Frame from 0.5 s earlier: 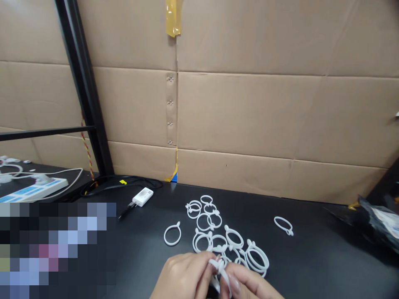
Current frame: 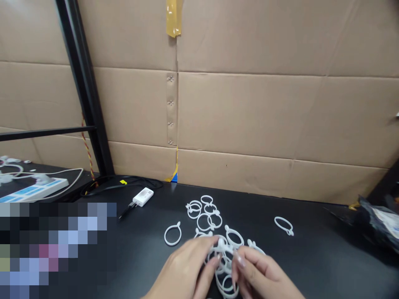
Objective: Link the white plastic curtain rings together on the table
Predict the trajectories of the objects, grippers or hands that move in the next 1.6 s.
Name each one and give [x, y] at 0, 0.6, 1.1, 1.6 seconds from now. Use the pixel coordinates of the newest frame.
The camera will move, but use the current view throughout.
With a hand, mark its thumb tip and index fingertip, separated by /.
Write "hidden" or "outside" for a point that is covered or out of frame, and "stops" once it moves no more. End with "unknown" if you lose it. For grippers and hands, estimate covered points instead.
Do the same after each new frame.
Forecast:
bunch of white curtain rings: [224, 262] [232, 261] [234, 267] [234, 267]
white plastic curtain ring: [173, 235] hidden hidden [187, 242]
left hand: [212, 254]/[216, 235] [186, 227]/[183, 206] [208, 258]/[209, 220] [217, 277]/[221, 233]
right hand: [234, 249]/[236, 276] [231, 262]/[234, 260] [254, 218]/[251, 217] [279, 216]/[283, 220]

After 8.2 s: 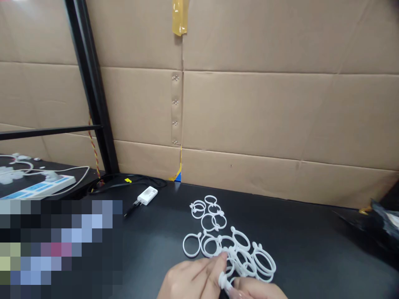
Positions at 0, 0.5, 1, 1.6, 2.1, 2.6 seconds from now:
white plastic curtain ring: [226, 285] [229, 290] [240, 248] hidden hidden hidden
chain of small white curtain rings: [213, 215] [213, 215] [213, 215] [213, 215] [213, 212] [238, 211]
left hand: [223, 274]/[227, 259] [225, 282]/[236, 265] [225, 264]/[229, 236] [206, 244]/[215, 221] [209, 248]/[217, 224] [207, 250]/[217, 227]

